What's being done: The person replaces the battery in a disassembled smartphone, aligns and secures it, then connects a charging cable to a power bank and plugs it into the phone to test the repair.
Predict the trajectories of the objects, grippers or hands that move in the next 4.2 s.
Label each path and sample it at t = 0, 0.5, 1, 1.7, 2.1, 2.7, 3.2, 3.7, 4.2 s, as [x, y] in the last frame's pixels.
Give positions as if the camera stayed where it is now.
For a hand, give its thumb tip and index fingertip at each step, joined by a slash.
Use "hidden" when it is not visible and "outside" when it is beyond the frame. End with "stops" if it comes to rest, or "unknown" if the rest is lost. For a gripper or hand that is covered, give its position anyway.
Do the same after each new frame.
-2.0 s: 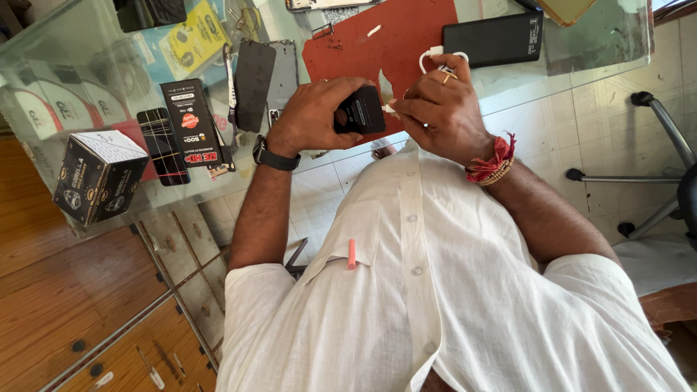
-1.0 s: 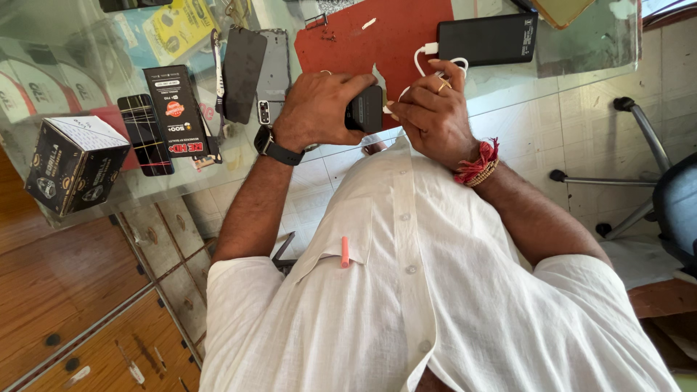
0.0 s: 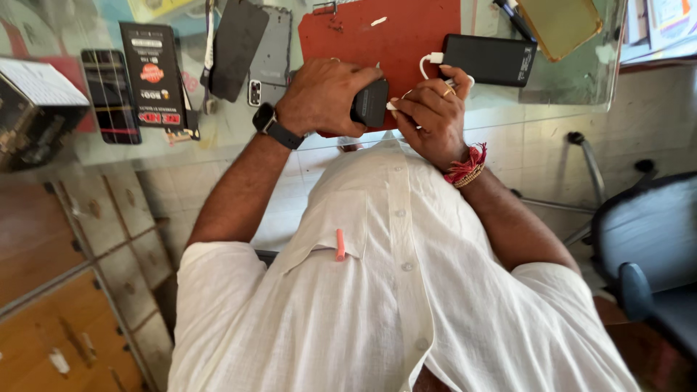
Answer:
black smartphone with open back: [346, 96] [345, 101] [345, 98] [348, 92] [353, 95] [357, 94] stops
white charging cable: [428, 76] [419, 79] [421, 80] [425, 98] stops
black power bank: [489, 60] [489, 60] [489, 60] [476, 66] [480, 66] [481, 64] [483, 66] [469, 69] [469, 69]
left hand: [366, 129]/[377, 80] [360, 132]/[369, 92] [368, 134]/[367, 95] [355, 128]/[378, 91] [358, 140]/[393, 91] [360, 134]/[366, 96] [352, 140]/[339, 71] [296, 158]/[266, 106] [324, 155]/[300, 115]
right hand: [393, 110]/[394, 107] [388, 114]/[392, 111] [386, 114]/[390, 112] [442, 102]/[462, 44] [457, 97]/[462, 47] [466, 95]/[467, 51] [458, 105]/[476, 54] [484, 96]/[519, 48] [510, 83]/[541, 50]

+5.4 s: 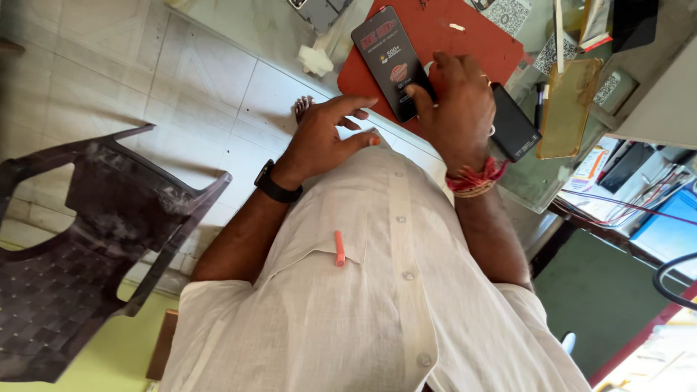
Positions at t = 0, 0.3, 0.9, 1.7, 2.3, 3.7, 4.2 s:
black smartphone with open back: [393, 63] [393, 63] [397, 76] [362, 109] [368, 109] [365, 92] [390, 111]
white charging cable: [490, 130] [490, 130] [490, 130] [490, 130] [490, 130] [441, 129] hidden
left hand: [378, 141]/[377, 99] [381, 142]/[376, 101] [384, 132]/[375, 106] [391, 132]/[380, 69] [393, 129]/[382, 72] [368, 119]/[368, 62] [393, 141]/[415, 80]
right hand: [410, 86]/[436, 55] [392, 98]/[425, 65] [395, 108]/[431, 79] [418, 116]/[424, 119] [394, 130]/[408, 88] [421, 127]/[426, 121] [439, 118]/[439, 104]

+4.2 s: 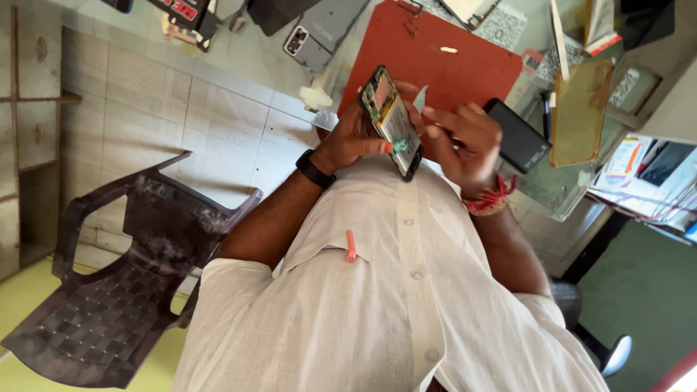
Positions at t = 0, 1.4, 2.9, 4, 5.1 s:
black smartphone with open back: [391, 122] [395, 130] [347, 64] [359, 66] [364, 67]
white charging cable: hidden [476, 113] [441, 100] [449, 98] [448, 96]
left hand: [389, 151]/[407, 91] [393, 151]/[414, 90] [323, 52]/[358, 34] [360, 64]/[364, 51] [363, 74]/[371, 46]
right hand: [433, 125]/[431, 112] [414, 124]/[402, 100] [417, 117]/[421, 113] [412, 113]/[418, 109] [408, 118]/[418, 114]

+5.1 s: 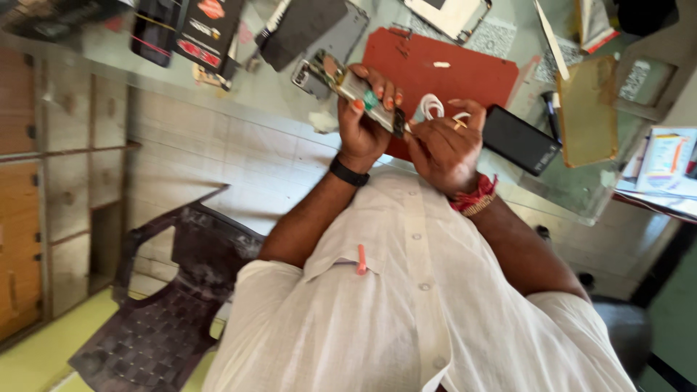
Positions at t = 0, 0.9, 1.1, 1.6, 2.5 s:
black smartphone with open back: [359, 95] [357, 92] [356, 90] [354, 72] [348, 67]
white charging cable: [433, 110] [469, 119] stops
black power bank: [521, 139] [521, 139] [521, 139] [521, 139] [491, 124]
left hand: [358, 101]/[364, 76] [371, 117]/[357, 37] [371, 120]/[353, 37] [371, 95]/[349, 21] [357, 92]/[320, 61]
right hand: [406, 134]/[415, 130] [357, 147]/[356, 80] [357, 147]/[354, 81] [353, 127]/[351, 62] [457, 152]/[474, 100]

